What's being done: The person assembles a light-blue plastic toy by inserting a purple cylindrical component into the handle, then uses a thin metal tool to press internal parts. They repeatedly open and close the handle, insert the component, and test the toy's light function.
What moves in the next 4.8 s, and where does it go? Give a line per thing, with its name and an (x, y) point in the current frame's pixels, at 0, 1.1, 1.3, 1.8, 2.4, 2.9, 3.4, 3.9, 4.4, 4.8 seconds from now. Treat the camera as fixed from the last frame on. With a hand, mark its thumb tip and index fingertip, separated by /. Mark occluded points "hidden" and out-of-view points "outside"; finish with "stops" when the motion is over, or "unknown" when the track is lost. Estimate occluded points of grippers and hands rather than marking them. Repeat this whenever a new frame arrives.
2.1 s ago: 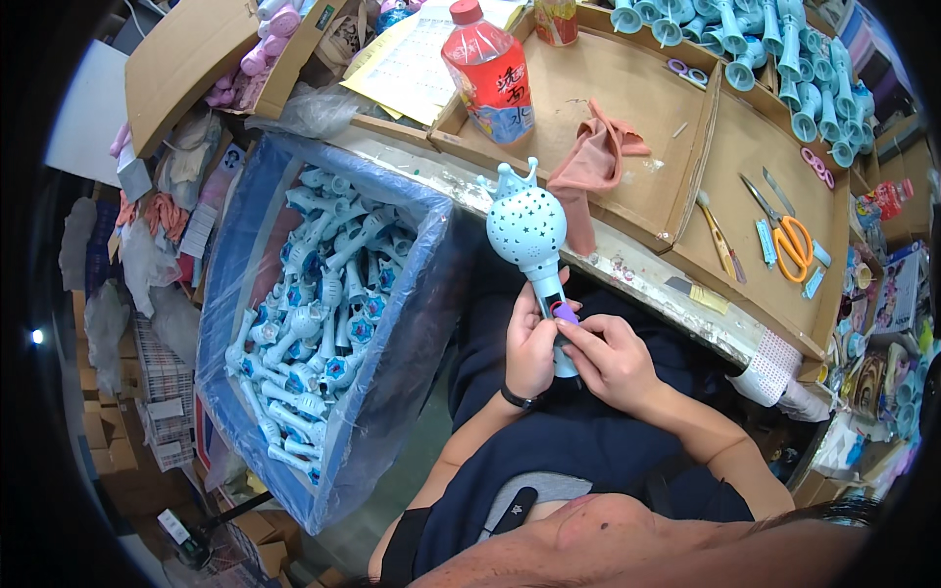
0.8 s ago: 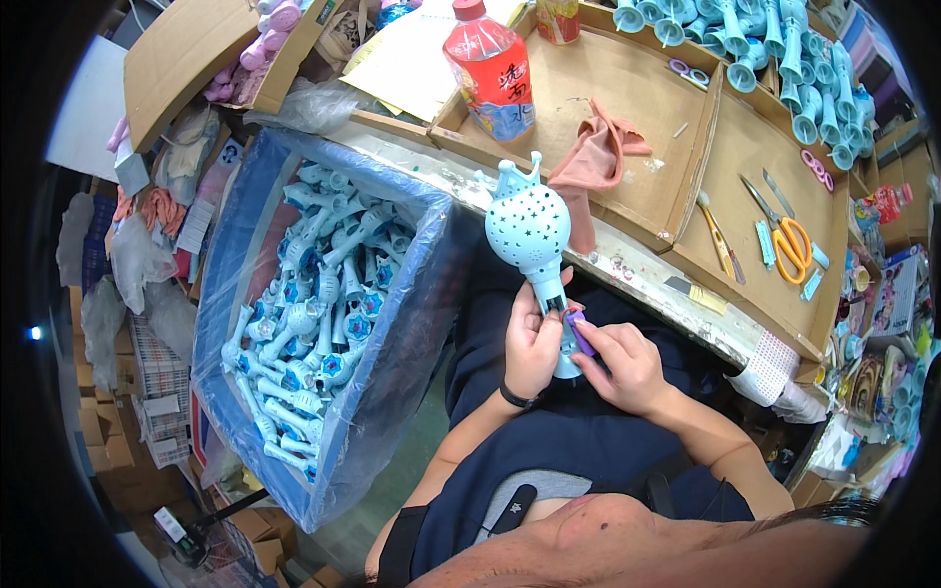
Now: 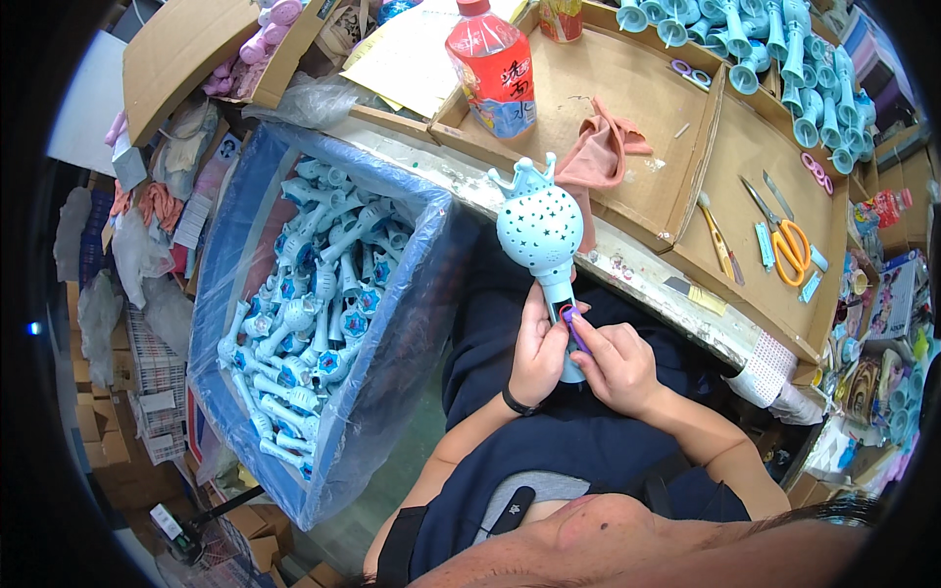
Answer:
left hand: (566, 321)/(552, 268) (569, 324)/(546, 264) (571, 327)/(552, 266) (566, 322)/(550, 265) (568, 338)/(548, 263) (565, 312)/(553, 265) (550, 300)/(549, 260) (565, 324)/(554, 262) stops
right hand: (577, 354)/(576, 318) (576, 342)/(584, 311) (577, 339)/(586, 310) (575, 347)/(578, 312) (572, 344)/(586, 306) (572, 350)/(592, 330) (574, 341)/(581, 299) (582, 345)/(589, 316) (583, 349)/(588, 324) (582, 355)/(586, 332)

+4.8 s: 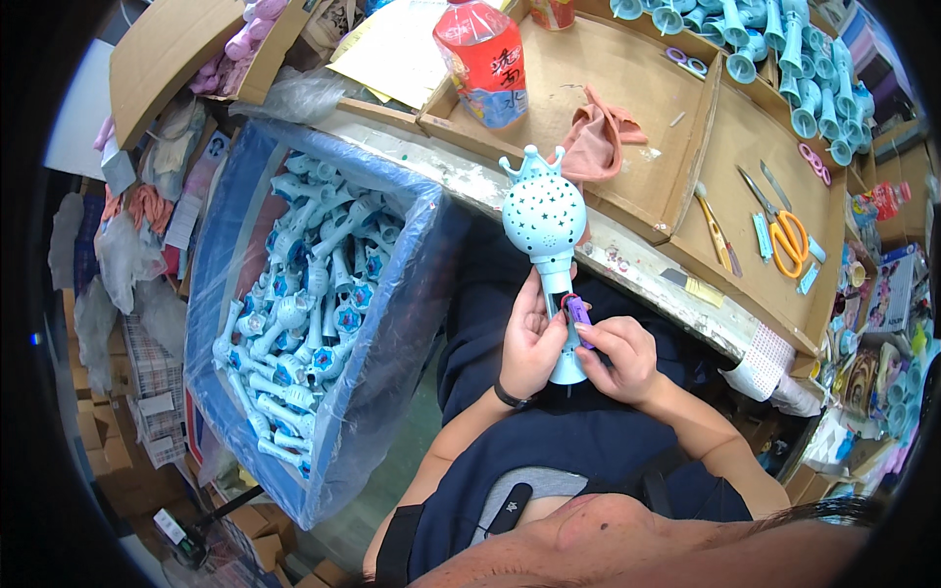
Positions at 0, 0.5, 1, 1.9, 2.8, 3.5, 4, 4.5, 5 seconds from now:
light-blue crowned toy wand: (551, 254) (556, 259) (533, 264) (523, 270) (529, 273) (538, 274) (539, 267) (536, 267) (550, 258)
left hand: (564, 315)/(546, 259) (564, 320)/(533, 260) (560, 307)/(551, 269) (557, 307)/(547, 268) (561, 302)/(547, 263) (562, 314)/(558, 269) (570, 315)/(562, 270) (576, 324)/(561, 269) (580, 312)/(570, 264)
right hand: (578, 349)/(582, 327) (592, 349)/(595, 328) (590, 352)/(587, 337) (584, 348)/(596, 316) (592, 339)/(586, 321) (593, 339)/(584, 316) (591, 338)/(587, 313) (584, 335)/(580, 313) (586, 329)/(599, 303)

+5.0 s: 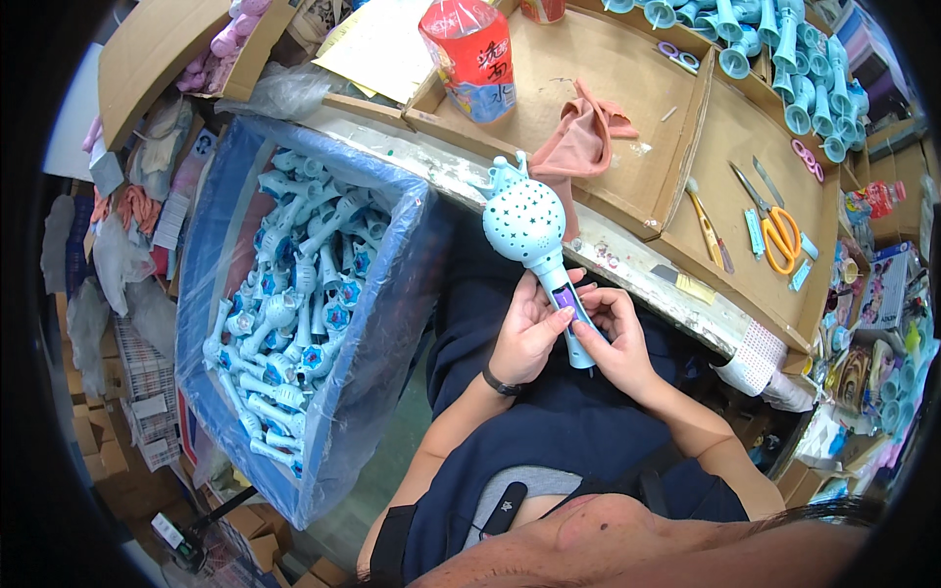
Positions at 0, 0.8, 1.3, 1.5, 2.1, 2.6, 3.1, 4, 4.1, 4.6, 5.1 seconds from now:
light-blue crowned toy wand: (538, 254) (522, 263) (541, 267) stops
purple cylindrical battery: (568, 304) (559, 318) (562, 322) (565, 317) (576, 336) (581, 347) (586, 340) (593, 329) stops
left hand: (569, 310)/(559, 260) (555, 300)/(545, 256) (532, 285)/(553, 276) (540, 289)/(558, 274) (533, 288)/(556, 282) (519, 287)/(551, 282) (524, 288)/(558, 286) (540, 298)/(552, 286) (536, 297)/(553, 285) stops
right hand: (575, 326)/(588, 300) (560, 341)/(573, 305) (560, 341)/(570, 306) (562, 340)/(568, 305) (568, 346)/(569, 326) (561, 349)/(564, 333) (558, 342)/(564, 332) (559, 327)/(581, 312) stops

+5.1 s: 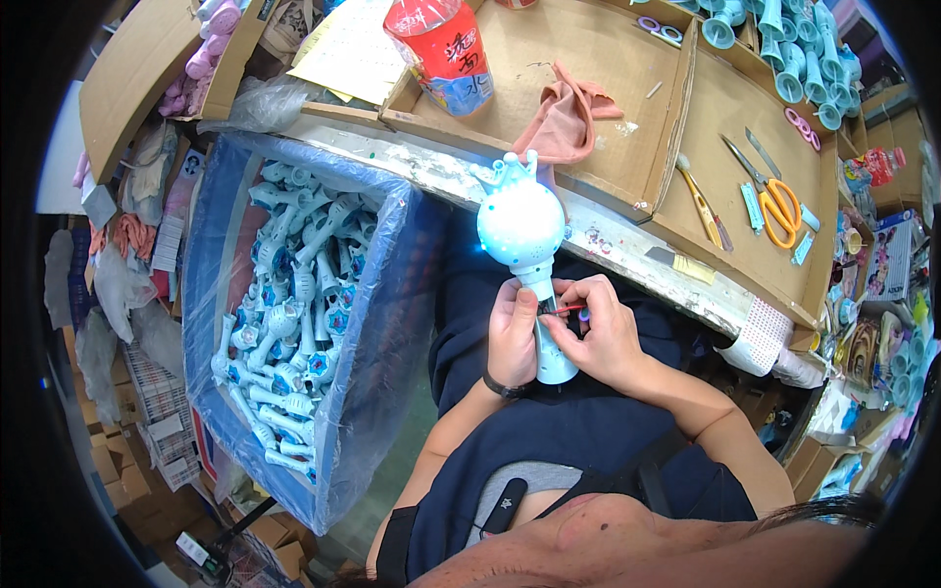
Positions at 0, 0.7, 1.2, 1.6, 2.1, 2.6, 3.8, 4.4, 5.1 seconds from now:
light-blue crowned toy wand: (531, 263) (535, 265) (534, 266) (509, 254) (505, 258) (502, 264) (503, 264) (522, 261) (529, 264)
purple cylindrical battery: (584, 316) (586, 315) (582, 313) (586, 320) (569, 314) (547, 329) (581, 307) (556, 317) (551, 321)
left hand: (520, 290)/(543, 276) (526, 294)/(543, 278) (546, 305)/(548, 275) (524, 288)/(529, 265) (522, 288)/(525, 256) (522, 294)/(518, 250) (527, 294)/(523, 251) (537, 292)/(538, 258) (540, 295)/(544, 265)
right hand: (549, 321)/(571, 299) (548, 324)/(574, 289) (553, 322)/(573, 287) (579, 344)/(576, 294) (586, 343)/(570, 326) (564, 359)/(549, 348) (594, 326)/(603, 308) (560, 326)/(555, 306) (558, 319)/(556, 307)

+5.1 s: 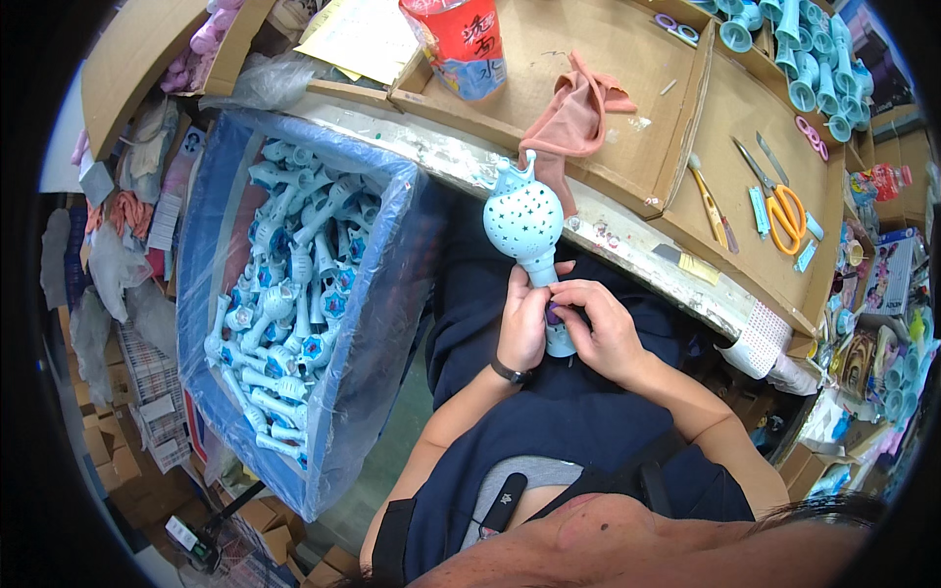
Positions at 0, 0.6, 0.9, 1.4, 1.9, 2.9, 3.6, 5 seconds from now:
light-blue crowned toy wand: (534, 254) (542, 257) (546, 259) (505, 250) (493, 242) (478, 238) (495, 247) (477, 264)
purple cylindrical battery: (554, 313) (557, 319) (559, 318) (540, 303) (532, 302) (516, 302) (524, 285) hidden
light-blue battery cover: (760, 210) (760, 210) (760, 210) (760, 210) (760, 210) (681, 254) (549, 298) (542, 315)
left hand: (544, 286)/(549, 256) (548, 290)/(556, 264) (562, 296)/(561, 266) (543, 295)/(529, 251) (529, 292)/(520, 244) (514, 294)/(514, 258) (534, 301)/(510, 246) (528, 308)/(508, 235)
right hand: (562, 311)/(560, 299) (562, 317)/(559, 299) (567, 306)/(583, 272) (558, 366)/(577, 300) (558, 367)/(562, 317) (689, 250)/(655, 238) (548, 317)/(556, 283) (540, 345)/(539, 309)

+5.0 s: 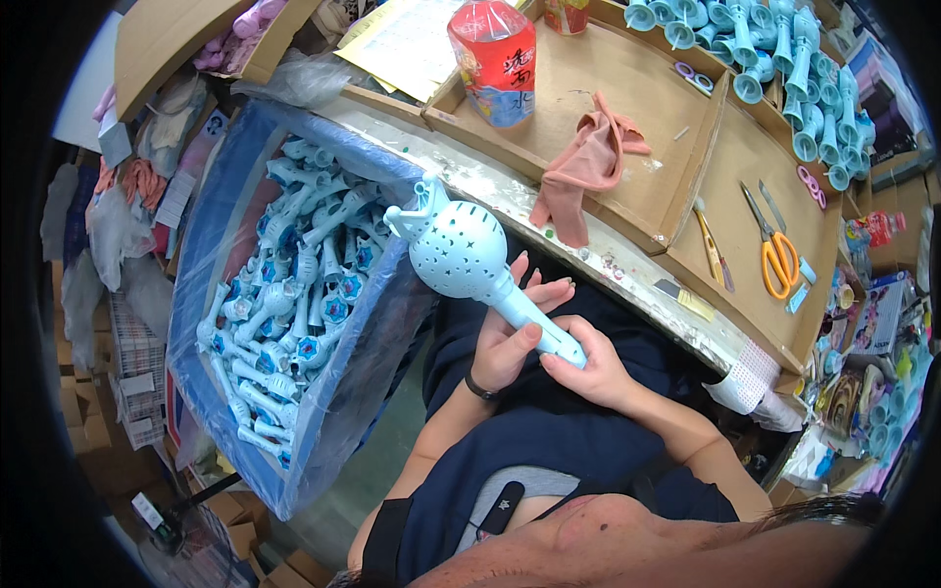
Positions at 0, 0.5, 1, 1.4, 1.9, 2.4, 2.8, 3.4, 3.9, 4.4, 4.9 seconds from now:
light-blue crowned toy wand: (490, 282) (490, 262) (444, 262) (460, 256) (464, 260) (481, 266) (491, 267) (491, 265) (493, 267) (501, 267) (513, 269)
light-blue battery cover: (547, 335) (533, 327) (500, 326) (502, 317) (507, 321) hidden hidden hidden hidden hidden hidden
thin screwdriver with dark red handle: (723, 269) (723, 269) (723, 269) (725, 262) (614, 346) (606, 346) (602, 339) (600, 338) (598, 356) (589, 350) (582, 351)
left hand: (537, 327)/(522, 258) (541, 326)/(555, 296) (509, 312)/(504, 285) (517, 298)/(509, 283) (518, 305)/(513, 290) (533, 310)/(526, 295) (536, 312)/(526, 300) (538, 316)/(525, 290) (536, 322)/(522, 297) (527, 316)/(524, 287) (510, 307)/(524, 291)
right hand: (542, 365)/(543, 331) (536, 377)/(541, 315) (654, 301)/(655, 282) (731, 270)/(740, 274) (632, 350)/(632, 337) (624, 350)/(631, 338) (616, 342)/(633, 334) (608, 348)/(614, 337) (601, 373)/(609, 357) (594, 351)/(599, 351) (593, 340)/(597, 355)

